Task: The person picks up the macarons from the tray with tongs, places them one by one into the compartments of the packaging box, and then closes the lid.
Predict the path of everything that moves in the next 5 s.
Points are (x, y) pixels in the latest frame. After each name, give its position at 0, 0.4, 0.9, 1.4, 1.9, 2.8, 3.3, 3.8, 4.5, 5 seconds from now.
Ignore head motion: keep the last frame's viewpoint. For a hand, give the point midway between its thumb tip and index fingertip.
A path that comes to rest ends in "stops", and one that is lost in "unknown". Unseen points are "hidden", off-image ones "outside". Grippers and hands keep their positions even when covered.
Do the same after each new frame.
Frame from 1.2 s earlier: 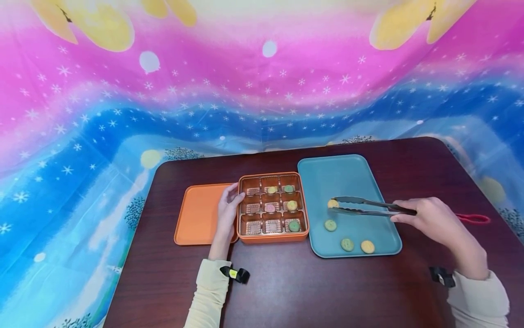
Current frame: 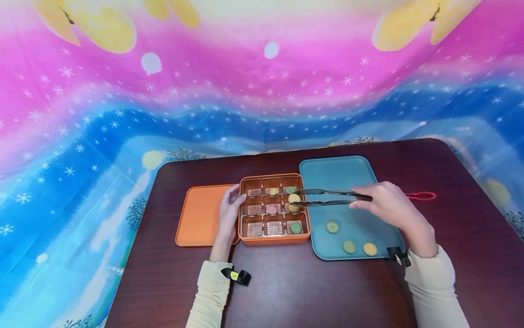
metal tongs with red handle: (356, 198) (341, 197) (333, 198) (331, 204) (331, 206) (339, 177) (342, 183) (364, 179) (374, 177) (376, 183)
yellow macaron: (294, 199) (282, 201) (277, 204) (275, 213) (275, 216) (269, 229) stops
right hand: (355, 199) (341, 199) (333, 201) (331, 207) (330, 209) (340, 181) (346, 187) (366, 182) (376, 177) (379, 183)

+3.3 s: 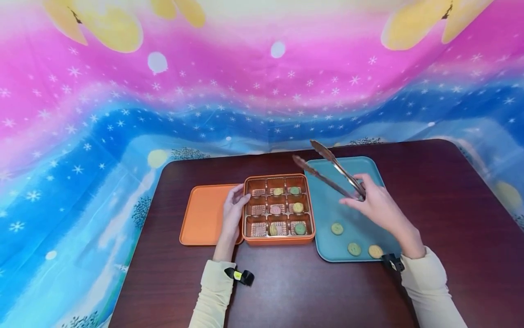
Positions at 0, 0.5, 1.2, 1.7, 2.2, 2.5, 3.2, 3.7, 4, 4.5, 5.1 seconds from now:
metal tongs with red handle: (348, 184) (371, 180) (381, 178) (382, 184) (388, 198) (389, 202) (396, 217) (403, 226) (405, 229) stops
right hand: (352, 188) (372, 184) (383, 178) (385, 185) (386, 200) (388, 208) (395, 227) (406, 235) (408, 239) stops

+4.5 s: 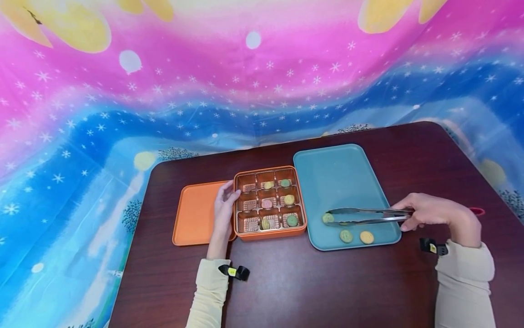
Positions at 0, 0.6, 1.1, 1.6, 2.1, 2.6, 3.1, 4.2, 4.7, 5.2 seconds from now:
metal tongs with red handle: (395, 215) (394, 214) (389, 202) (378, 188) (356, 180) (332, 179) (311, 182) (302, 183) (313, 176) (321, 171)
green macaron: (328, 218) (328, 215) (324, 198) (315, 175) (293, 165) (271, 167) (253, 176) (246, 184) stops
right hand: (400, 225) (398, 223) (392, 213) (381, 198) (356, 188) (336, 190) (312, 187) (306, 189) (313, 183) (321, 182)

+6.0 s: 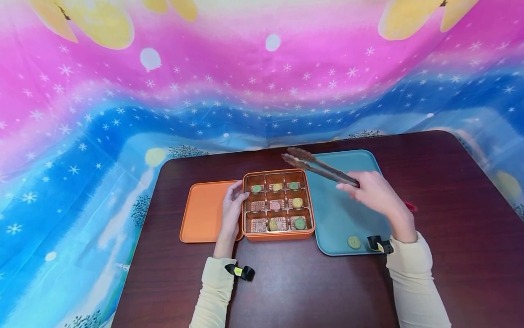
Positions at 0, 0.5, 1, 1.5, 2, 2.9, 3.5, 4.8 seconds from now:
metal tongs with red handle: (345, 179) (360, 187) (369, 193) (382, 200) (385, 201) (409, 217) (427, 227) (444, 226)
yellow macaron: (375, 244) (375, 244) (375, 244) (375, 244) (375, 244) (375, 244) (375, 244) (374, 229)
right hand: (348, 189) (363, 200) (373, 206) (384, 212) (384, 209) (415, 220) (436, 231) (452, 229)

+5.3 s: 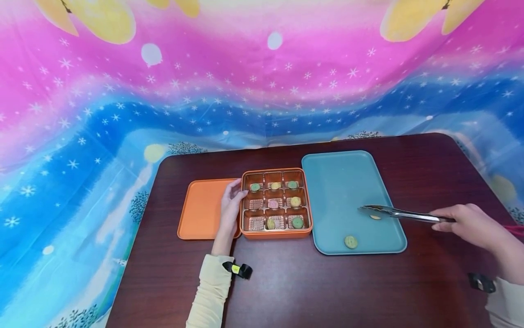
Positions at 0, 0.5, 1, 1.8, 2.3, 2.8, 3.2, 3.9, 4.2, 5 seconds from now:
metal tongs with red handle: (434, 219) (426, 211) (412, 201) (389, 196) (373, 193) (353, 191) (337, 190) (311, 188) (307, 189) (301, 196)
yellow macaron: (375, 215) (368, 197) (358, 186) (337, 183) (323, 180) (305, 181) (292, 183) (267, 186) (263, 186) (259, 194)
right hand: (438, 226) (425, 217) (412, 210) (385, 200) (369, 197) (355, 199) (340, 199) (314, 197) (307, 197) (301, 203)

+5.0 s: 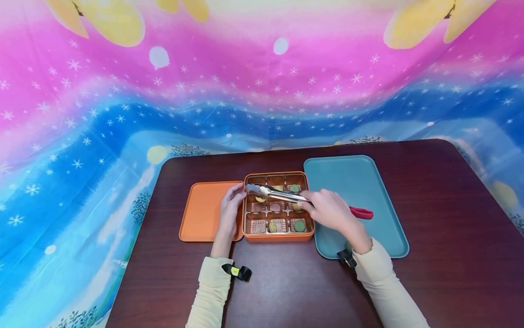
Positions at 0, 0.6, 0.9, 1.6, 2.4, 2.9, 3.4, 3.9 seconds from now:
metal tongs with red handle: (304, 200) (311, 191) (325, 187) (347, 196) (362, 195) (368, 197) (374, 200) (384, 216)
yellow macaron: (261, 197) (256, 208) stops
right hand: (303, 207) (311, 197) (323, 194) (348, 206) (362, 205) (366, 206) (372, 204) (385, 219)

